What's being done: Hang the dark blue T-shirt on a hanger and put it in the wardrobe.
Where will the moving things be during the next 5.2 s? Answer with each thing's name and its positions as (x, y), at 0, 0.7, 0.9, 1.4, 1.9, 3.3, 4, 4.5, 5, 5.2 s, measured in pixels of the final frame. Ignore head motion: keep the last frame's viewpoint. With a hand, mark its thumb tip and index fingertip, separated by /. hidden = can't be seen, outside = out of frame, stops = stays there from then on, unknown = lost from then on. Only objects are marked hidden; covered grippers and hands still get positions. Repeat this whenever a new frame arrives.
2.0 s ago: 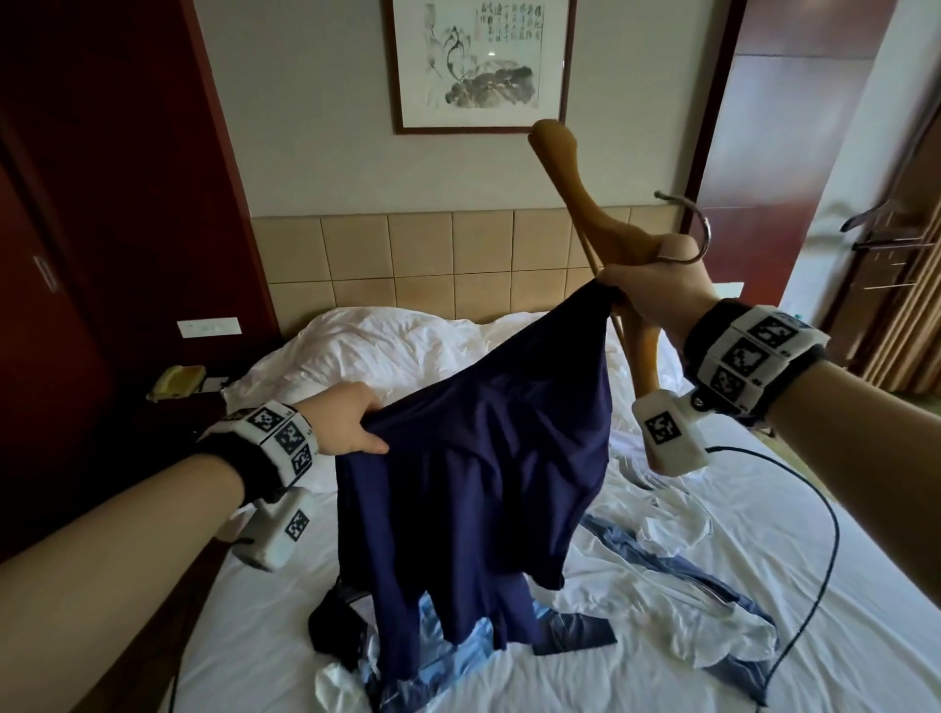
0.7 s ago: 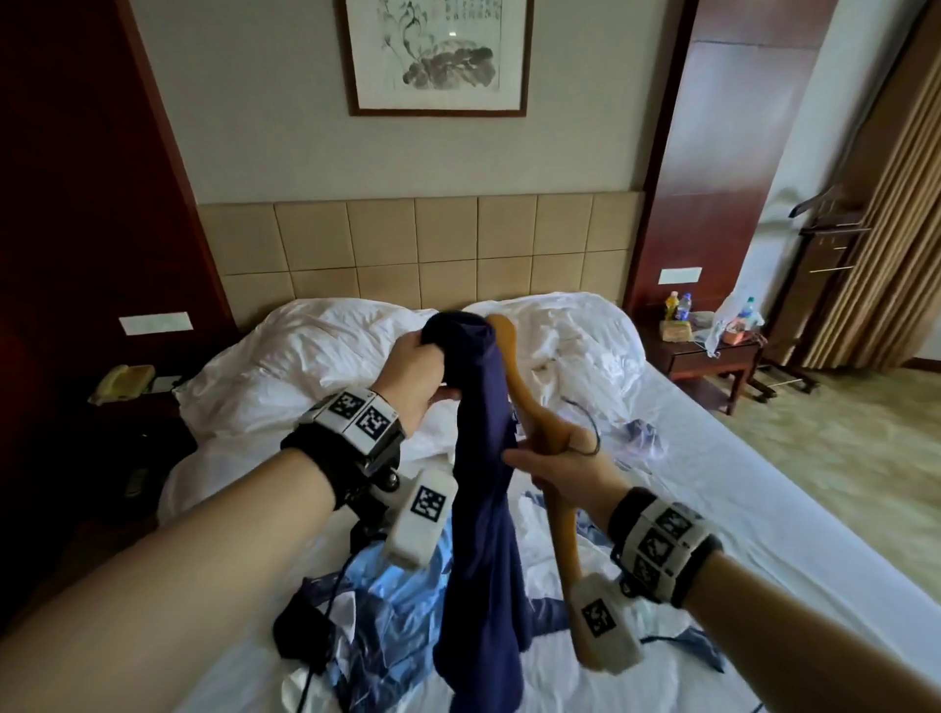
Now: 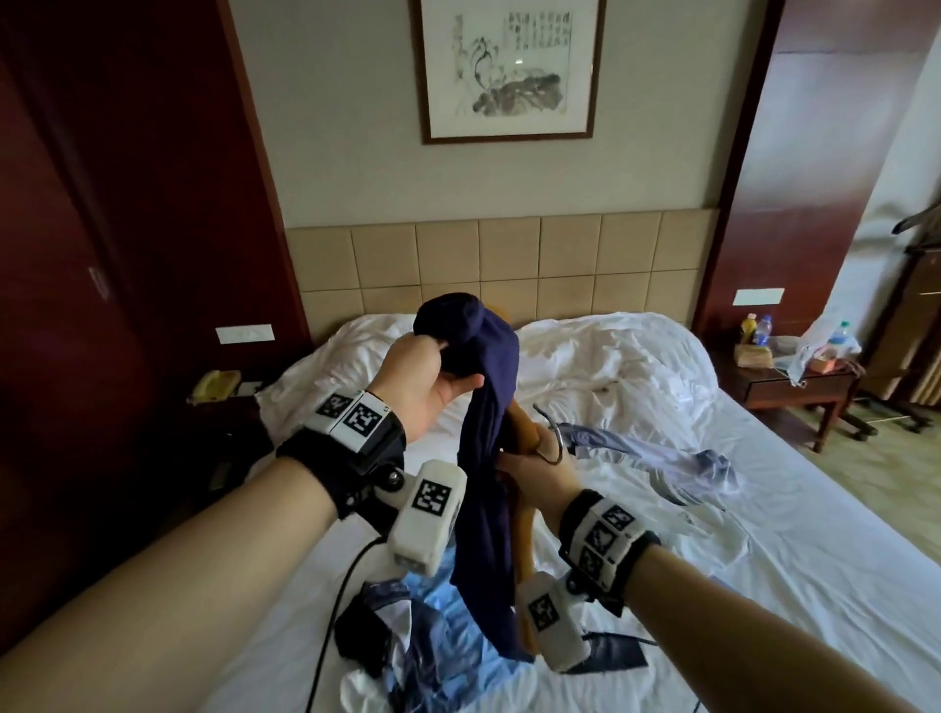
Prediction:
dark blue T-shirt: (482, 456) (486, 594) (496, 617) outside outside (507, 709) (476, 595) (530, 697) (459, 686) (455, 696)
wooden hanger with wooden bar: (522, 438) (577, 486) (591, 521) (516, 617) (501, 699) (608, 664) (570, 635) (545, 631) (506, 559) (511, 555)
left hand: (448, 342)/(469, 321) (382, 520)/(396, 503) (406, 598)/(419, 580) (505, 667)/(505, 637) (442, 627)/(414, 651) (388, 634)/(381, 651) (508, 651)/(498, 639) (543, 665)/(534, 610) (493, 594)/(467, 567) (495, 592)/(478, 564)
right hand: (492, 467)/(492, 448) (574, 518)/(568, 493) (582, 545)/(584, 536) (516, 658)/(499, 622) outside/(482, 706) (607, 689)/(602, 691) (558, 659)/(564, 677) (535, 664)/(552, 674) (581, 703)/(582, 698) outside/(493, 650)

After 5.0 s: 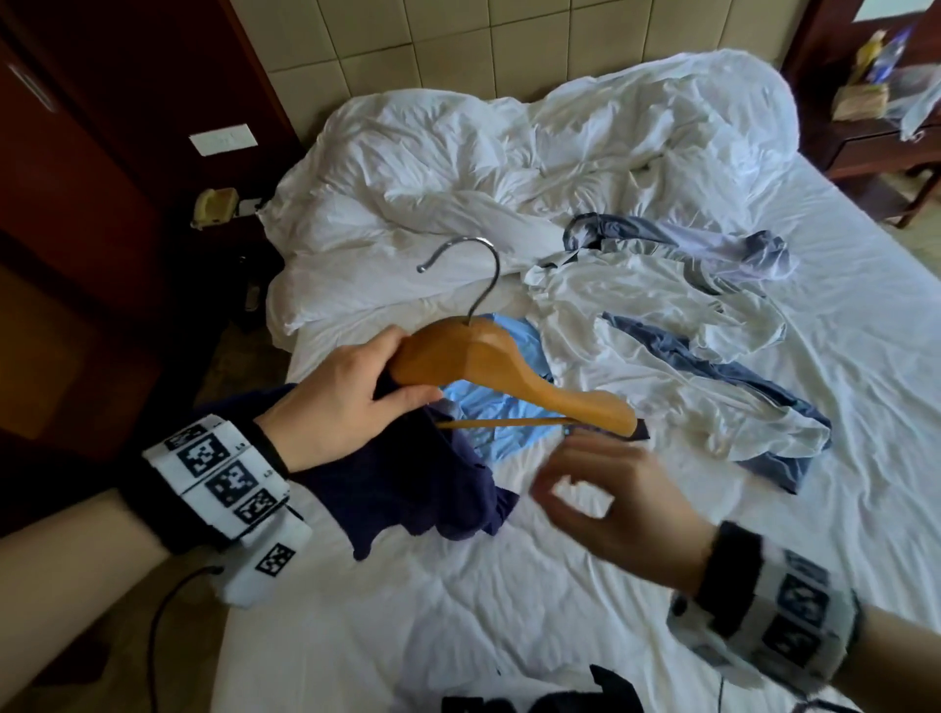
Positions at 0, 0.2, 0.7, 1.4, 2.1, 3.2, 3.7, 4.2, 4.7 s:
dark blue T-shirt: (404, 478) (405, 485) (383, 493) (383, 512) (420, 500) (381, 332) (389, 321) (401, 397) (389, 395)
wooden hanger with wooden bar: (459, 356) (460, 351) (331, 352) (317, 394) (313, 434) (252, 237) (249, 248) (275, 298) (268, 310)
left hand: (441, 392)/(414, 366) (437, 390)/(422, 363) (324, 400)/(316, 380) (309, 456)/(296, 426) (325, 490)/(256, 477) (267, 289)/(208, 260) (267, 305)/(216, 279) (275, 364)/(244, 347) (283, 379)/(243, 361)
right hand: (538, 488)/(540, 483) (477, 498)/(457, 441) (532, 513)/(518, 487) (604, 455)/(575, 438) (642, 403)/(587, 387) (608, 179)/(530, 155) (562, 202)/(535, 188) (586, 199)/(547, 191) (566, 217)/(568, 209)

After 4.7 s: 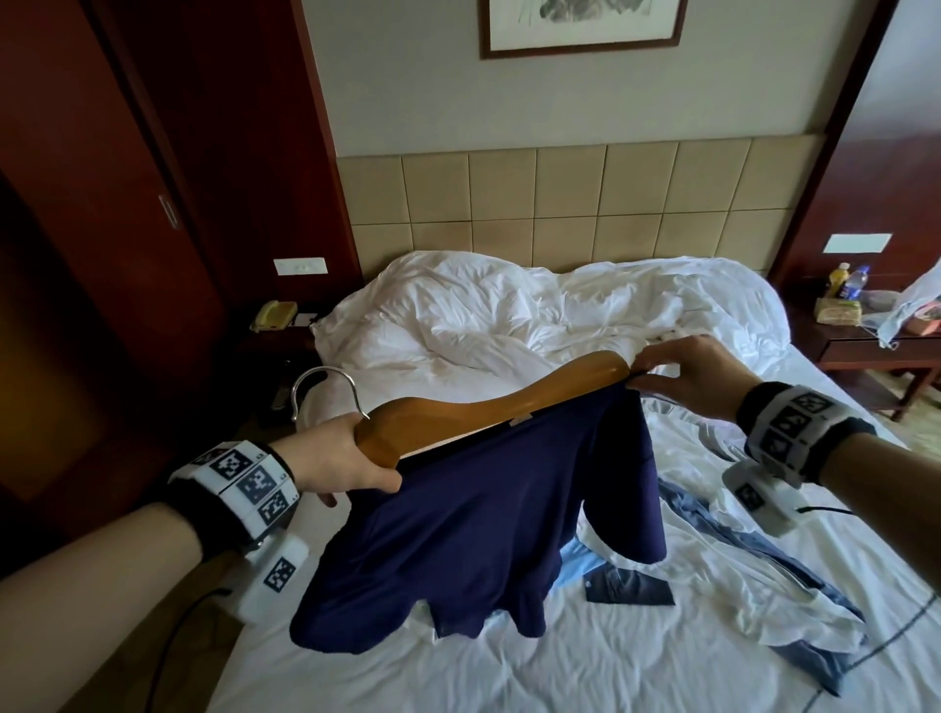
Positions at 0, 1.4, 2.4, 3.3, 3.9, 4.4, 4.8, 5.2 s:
dark blue T-shirt: (478, 515) (451, 521) (463, 546) (468, 494) (459, 523) (532, 502) (547, 474) (546, 481)
wooden hanger with wooden bar: (400, 428) (376, 426) (364, 449) (422, 425) (472, 374) (511, 350) (547, 321) (565, 321)
left hand: (400, 487)/(371, 466) (374, 483)/(352, 467) (359, 512)/(347, 477) (417, 470)/(386, 436) (458, 416)/(432, 399) (408, 435)/(409, 347) (360, 425)/(370, 392) (305, 399)/(300, 415)
right hand: (630, 388)/(631, 382) (676, 415)/(602, 388) (617, 432)/(616, 431) (573, 393)/(565, 388) (468, 402)/(485, 382) (470, 318)/(503, 346) (503, 289)/(527, 323) (525, 315)/(543, 340)

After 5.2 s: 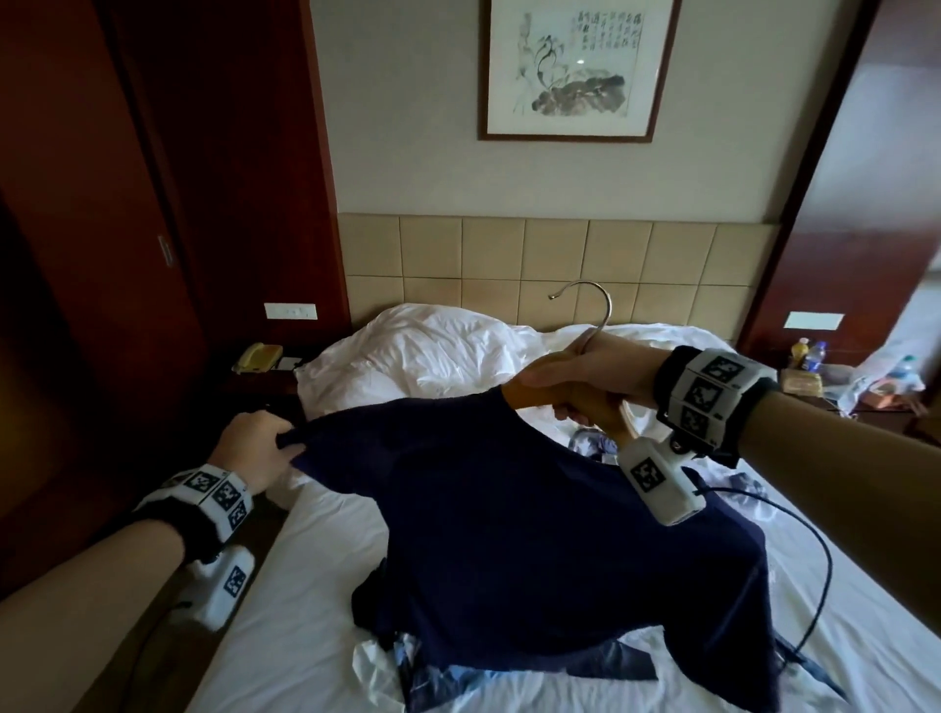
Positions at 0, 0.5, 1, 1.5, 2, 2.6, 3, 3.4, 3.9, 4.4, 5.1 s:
dark blue T-shirt: (537, 537) (527, 552) (518, 520) (534, 541) (541, 558) (516, 515) (506, 509) (493, 522) (451, 593) (568, 581) (491, 534)
wooden hanger with wooden bar: (559, 382) (548, 384) (560, 379) (574, 385) (555, 382) (490, 332) (472, 328) (479, 339) (514, 369) (512, 373) (507, 304)
left hand: (299, 446)/(293, 462) (349, 459)/(354, 413) (339, 480)/(337, 427) (304, 464)/(316, 451) (546, 401)/(547, 364) (467, 363)/(464, 355) (455, 361)/(451, 346) (465, 369)/(463, 346) (511, 420)/(480, 373) (490, 422)/(505, 392) (280, 478)/(288, 440)
right hand: (523, 375)/(538, 399) (495, 362)/(527, 392) (520, 356)/(550, 388) (539, 361)/(568, 395) (521, 375)/(539, 394) (670, 499)/(652, 448) (690, 491)/(705, 488) (694, 511)/(684, 490) (492, 387)/(506, 425) (535, 418)/(532, 414) (550, 349)/(522, 350)

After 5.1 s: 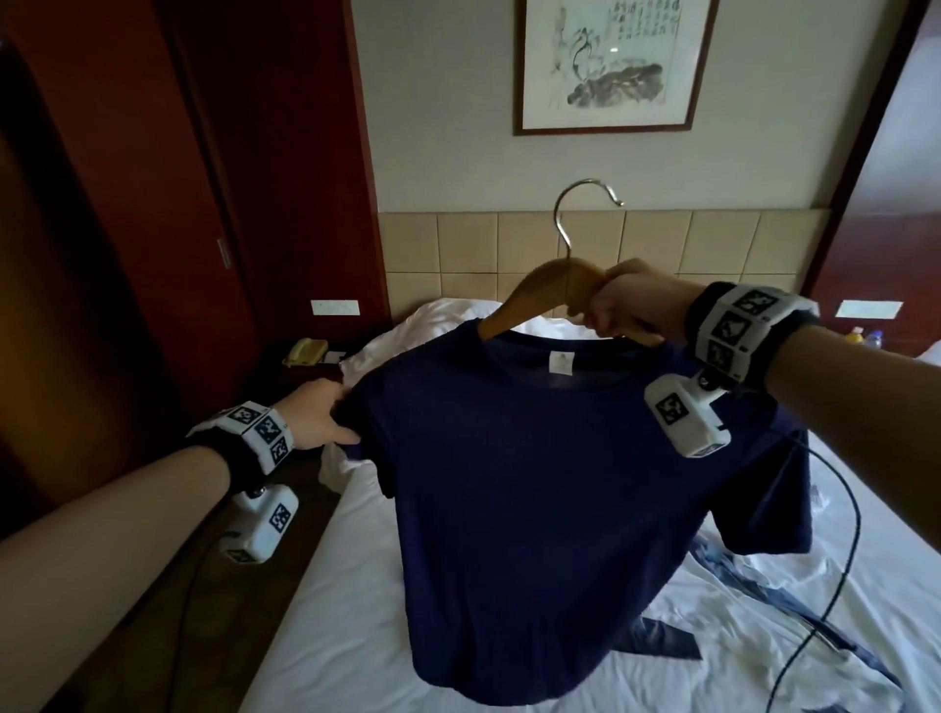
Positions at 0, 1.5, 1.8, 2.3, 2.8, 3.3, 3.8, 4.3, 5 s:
dark blue T-shirt: (551, 492) (308, 628) outside hidden hidden hidden hidden hidden hidden
wooden hanger with wooden bar: (566, 287) (204, 383) outside hidden hidden hidden hidden hidden hidden
left hand: (362, 444)/(366, 412) (199, 427)/(181, 422) outside unknown
right hand: (606, 326)/(580, 327) (430, 478)/(421, 452) (177, 551)/(175, 523) unknown

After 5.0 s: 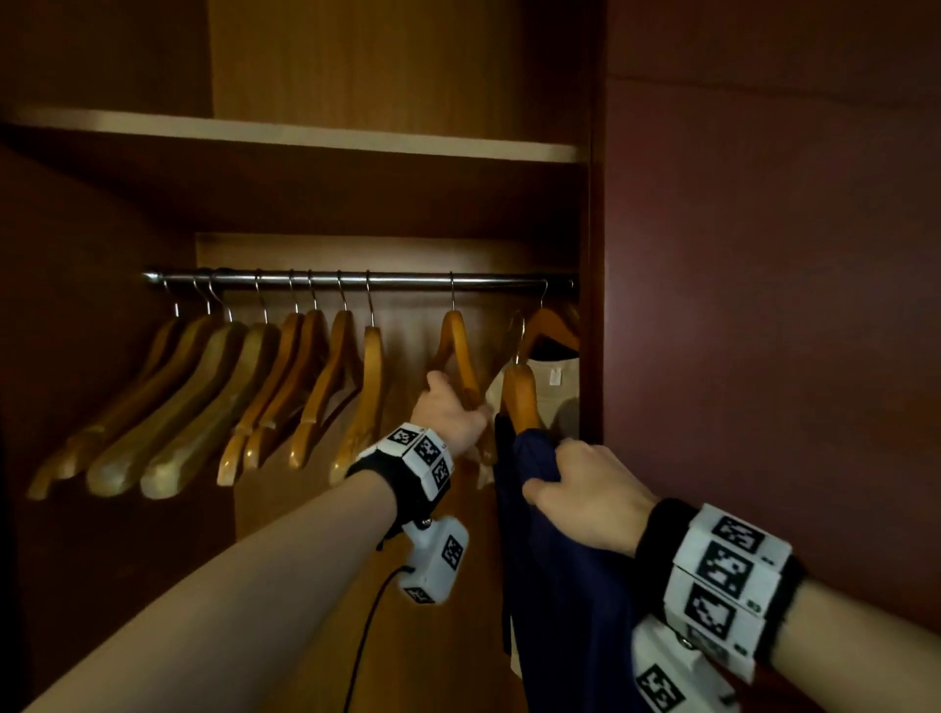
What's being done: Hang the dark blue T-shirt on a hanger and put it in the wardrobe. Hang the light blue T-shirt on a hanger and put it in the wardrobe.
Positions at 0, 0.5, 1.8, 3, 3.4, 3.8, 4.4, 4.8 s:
dark blue T-shirt: (566, 588) (495, 477) (468, 500) (466, 508) hidden hidden hidden hidden
wooden hanger with wooden bar: (519, 394) (454, 314) (414, 341) (442, 362) hidden hidden hidden hidden
wooden hanger with metal clips: (454, 345) (447, 346) (420, 345) (779, 597) hidden hidden hidden hidden
left hand: (490, 404)/(447, 379) (461, 391)/(436, 375) (429, 382)/(434, 398) (723, 590)/(680, 592) unknown
right hand: (524, 480)/(546, 497) (476, 368)/(497, 375) (458, 390)/(473, 386) outside unknown

